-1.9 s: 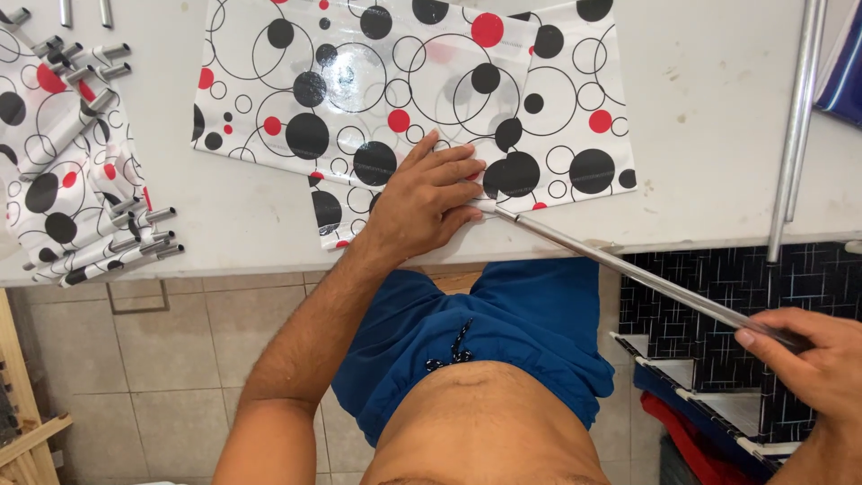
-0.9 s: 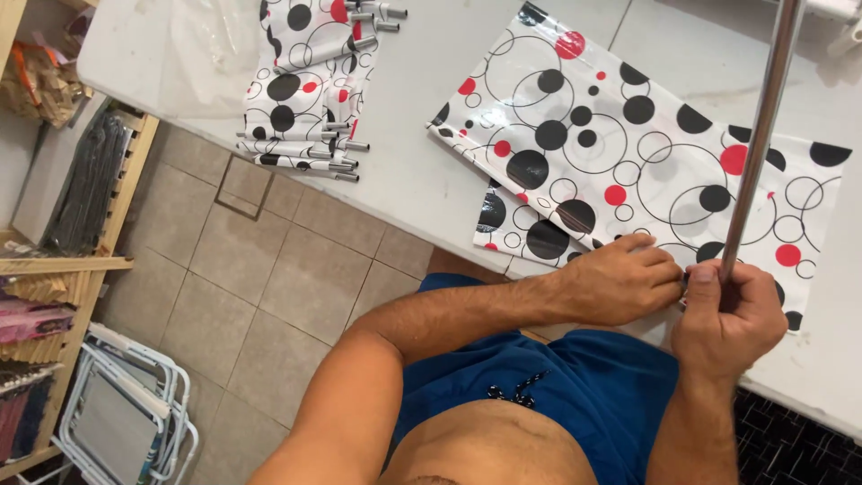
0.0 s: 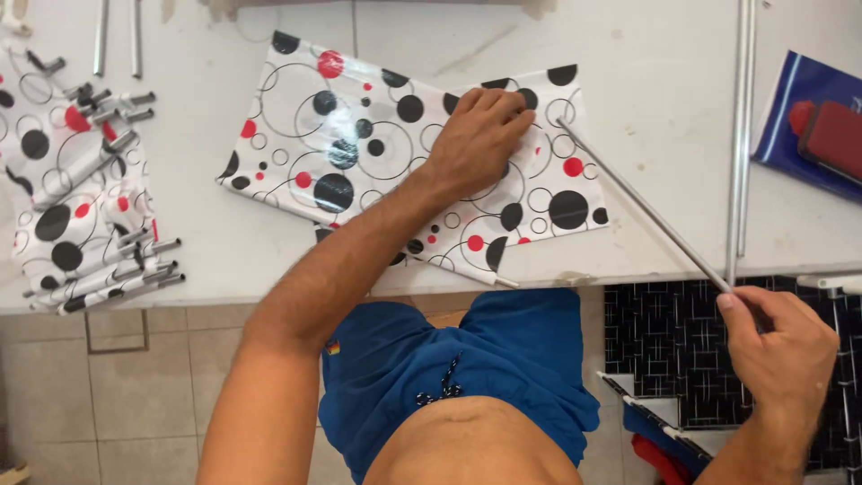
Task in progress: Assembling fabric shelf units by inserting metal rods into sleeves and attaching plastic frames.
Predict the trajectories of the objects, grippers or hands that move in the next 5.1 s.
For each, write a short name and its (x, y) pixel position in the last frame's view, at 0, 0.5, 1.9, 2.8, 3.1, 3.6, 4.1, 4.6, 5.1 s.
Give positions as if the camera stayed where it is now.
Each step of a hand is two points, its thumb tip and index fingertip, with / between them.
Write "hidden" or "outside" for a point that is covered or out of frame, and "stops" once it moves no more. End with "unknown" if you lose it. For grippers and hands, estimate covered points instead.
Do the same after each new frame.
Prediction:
circle-patterned fabric sheet: (384, 159) (377, 159) (372, 202) (373, 203) (369, 200) (372, 176) (382, 156) (384, 156) (390, 157)
long metal rod: (653, 216) (641, 233) (627, 183) (629, 185) (635, 186) (597, 168) (600, 141) (486, 98) (473, 96)
left hand: (520, 137)/(532, 117) (506, 139)/(526, 129) (503, 122)/(517, 123) (500, 126)/(516, 124) (497, 129)/(516, 126) (500, 127)/(510, 131) (503, 109)/(517, 115) (507, 112)/(520, 120) (514, 111)/(522, 117)
right hand: (729, 295)/(732, 291) (728, 303)/(733, 297) outside outside outside (633, 173)/(646, 143) (670, 172)/(663, 162) (600, 145)/(595, 121) (625, 145)/(610, 124)

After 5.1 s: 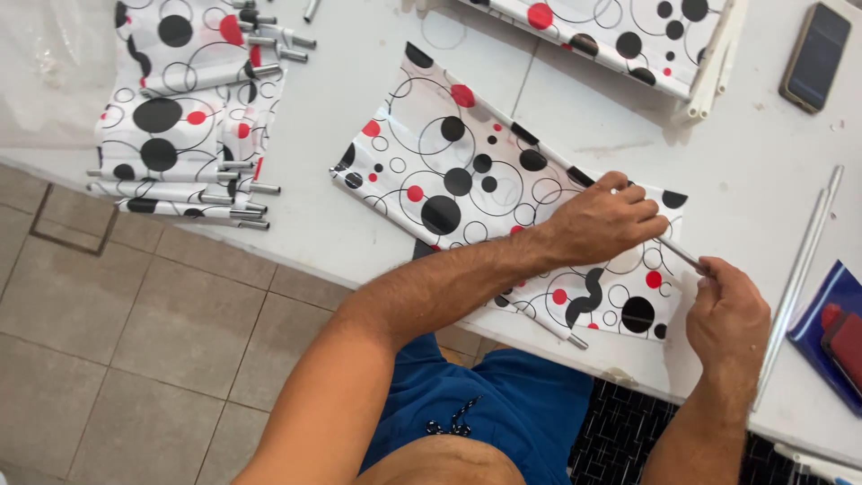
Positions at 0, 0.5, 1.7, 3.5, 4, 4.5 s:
circle-patterned fabric sheet: (485, 195) (488, 196) (490, 195) (508, 209) stops
long metal rod: (572, 175) (552, 154) (552, 153) (559, 156) stops
left hand: (643, 218)/(647, 225) (636, 209)/(639, 224) (638, 210)/(642, 222) outside unknown
right hand: (709, 283)/(702, 260) (687, 257)/(679, 226) (672, 246)/(671, 214) (688, 263)/(717, 250) (673, 267)/(708, 252) (691, 270)/(724, 260)

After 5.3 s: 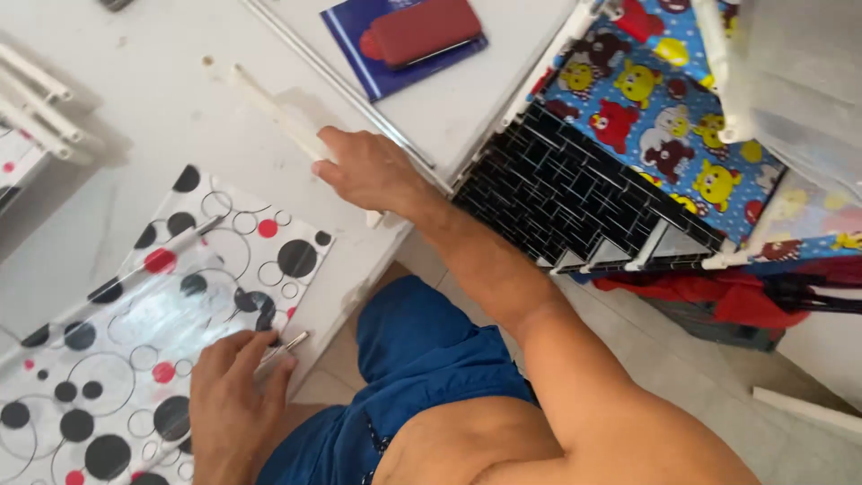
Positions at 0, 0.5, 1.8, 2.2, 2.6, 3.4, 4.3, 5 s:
circle-patterned fabric sheet: (114, 370) (107, 365) (111, 374) (119, 377) (141, 365) (157, 379) (155, 380) (162, 379)
long metal rod: (94, 299) (78, 293) (55, 316) (63, 321) (88, 311) (94, 323) (82, 330) (82, 338)
long metal rod: (175, 434) (164, 426) (173, 422) (180, 428) (198, 423) (224, 431) (233, 425) (243, 424)
white plastic side frame: (303, 141) (302, 111) (267, 211) (267, 212) (280, 219) (282, 227) (285, 227) (286, 235)
white plastic side frame: (299, 135) (290, 104) (325, 131) stops
left hand: (287, 357)/(276, 332) (261, 327)/(261, 311) (268, 317)/(276, 317) (272, 318)/(285, 313) (239, 279)/(236, 290) (153, 224)/(158, 232) (138, 229)/(148, 243) (152, 236)/(169, 237)
right hand: (316, 165)/(329, 153) (324, 148)/(334, 121) (249, 247)/(228, 221) (252, 251)/(225, 224) (261, 268)/(239, 226) (188, 214)/(164, 171) (196, 220)/(166, 176) (197, 230)/(162, 189)

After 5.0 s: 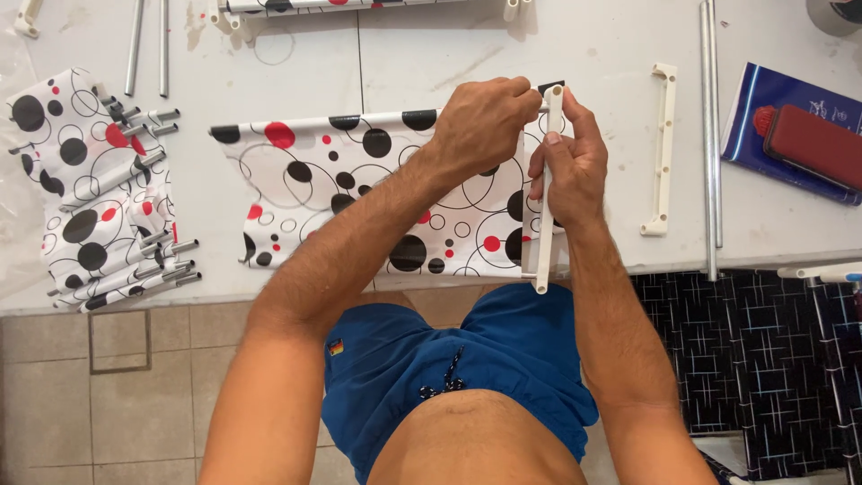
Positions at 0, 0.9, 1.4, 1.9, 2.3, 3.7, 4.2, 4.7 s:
circle-patterned fabric sheet: (382, 193) (452, 70) (493, 50) (489, 56) (482, 100) (449, 155) (449, 155) (431, 162)
long metal rod: (380, 123) (574, 27) (631, 44) (625, 44) (543, 174) (508, 223) (508, 223) (455, 218)
long metal rod: (391, 271) (340, 106) (364, 65) (363, 69) outside (439, 83) (439, 83) (426, 89)
white plastic side frame: (550, 189) (525, 165) (440, 155) (439, 151) (309, 213) (300, 171) (300, 171) (289, 181)
white plastic side frame: (30, 13) hidden hidden hidden hidden hidden (525, 281) (645, 229)
left hand: (513, 110)/(519, 120) (385, 147)/(348, 130) (387, 134)/(385, 124) (376, 133)/(378, 123) (343, 58)/(355, 50) outside (490, 202)/(487, 199) (488, 91)/(495, 79)
right hand: (552, 135)/(561, 90) (573, 142)/(616, 97) (561, 108)/(566, 98) (553, 108)/(560, 109) (470, 225)/(466, 205) unknown

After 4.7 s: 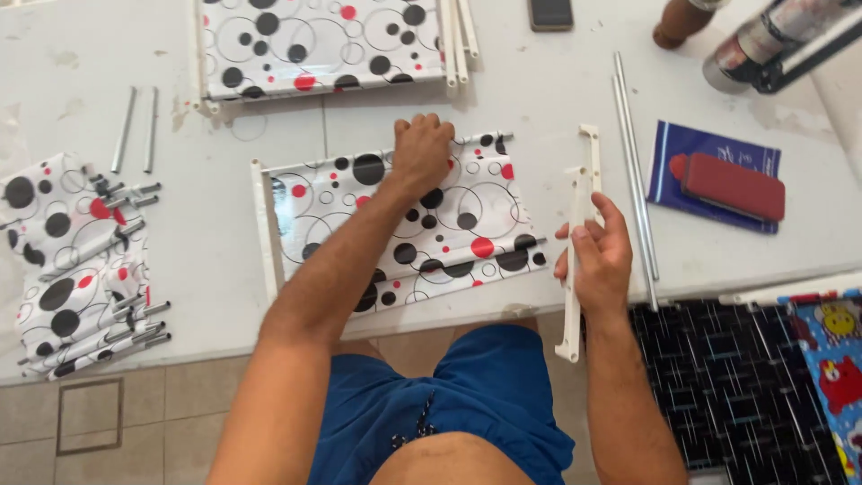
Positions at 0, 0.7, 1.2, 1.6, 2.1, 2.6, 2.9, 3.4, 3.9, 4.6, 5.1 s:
circle-patterned fabric sheet: (397, 216) (387, 233) (368, 229) (374, 215) (372, 212) (370, 235) (372, 248) (369, 241) (368, 219) (354, 218) (358, 215)
long metal rod: (424, 265) (396, 303) (382, 301) (371, 281) (370, 285) (373, 326) (375, 344) (378, 332) (370, 295) (367, 281) (373, 281)
long metal rod: (388, 154) (385, 159) (365, 156) (374, 153) (374, 147) (369, 160) (369, 160) (369, 160) (368, 154) (350, 154) (350, 153)
white plastic side frame: (267, 240) (238, 244) (223, 243) (238, 215) (239, 208) (238, 217) (238, 217) (238, 217) (237, 211) (220, 231) (219, 228)
white plastic side frame: (575, 263) (542, 218) (527, 219) (510, 218) (513, 215) (510, 222) (510, 222) (510, 222) (508, 216) (504, 202) (505, 201)
left hand: (442, 153)/(447, 142) (463, 155)/(456, 155) (455, 154)/(449, 163) (488, 256)/(476, 253) (485, 276)/(491, 271) (488, 274)/(494, 268) (483, 278)/(494, 267) (484, 274)/(490, 268) (495, 275)/(498, 272) (489, 264)/(492, 267) (498, 271)/(497, 271)
right hand: (581, 229)/(597, 196) (542, 179)/(539, 141) (521, 184)/(524, 145) (511, 216)/(528, 186) (533, 199)/(542, 178) (517, 10)/outside outside (535, 8)/outside (513, 267)/(515, 254) (520, 255)/(528, 224) (512, 233)/(509, 209)

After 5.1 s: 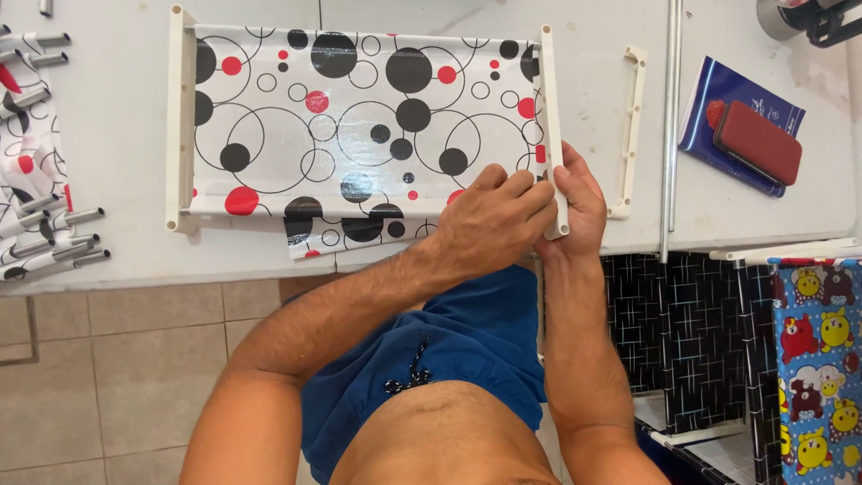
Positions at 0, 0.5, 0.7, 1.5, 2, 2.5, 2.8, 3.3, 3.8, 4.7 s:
circle-patterned fabric sheet: (366, 124) (375, 108) (377, 102) (407, 136) (433, 157) (460, 140) (472, 153) (439, 287) (433, 298) (473, 182)
long metal rod: (366, 207) (368, 192) (368, 186) (403, 236) (414, 266) (424, 252) (440, 255) (401, 341) (514, 309) (418, 295)
long metal rod: (366, 35) (385, 21) (387, 16) (404, 22) (441, 52) (482, 35) (494, 63) (473, 226) (462, 276) (520, 104)
white plastic side frame: (176, 119) (190, 85) (188, 79) (173, 114) (135, 154) (163, 94) (173, 124) (111, 273) (49, 329) (202, 103)
white plastic side frame: (554, 131) (564, 132) (565, 130) (597, 145) (658, 141) (658, 198) (678, 189) (706, 308) (739, 309) (658, 275)
left hand: (539, 214)/(537, 214) (546, 211)/(537, 219) (544, 215)/(538, 223) (187, 188)/(204, 198) (137, 241)/(198, 255) (145, 203)/(195, 239) (169, 227)/(217, 251) outside outside (202, 253)/(223, 260)
right hand: (554, 170)/(551, 140) (571, 176)/(566, 154) (567, 173)/(566, 149) (580, 204)/(599, 165) (646, 189)/(613, 197) (667, 203)/(628, 215) (648, 208)/(632, 213) (684, 218)/(668, 226) (724, 232)/(753, 248) (714, 190)/(729, 177)

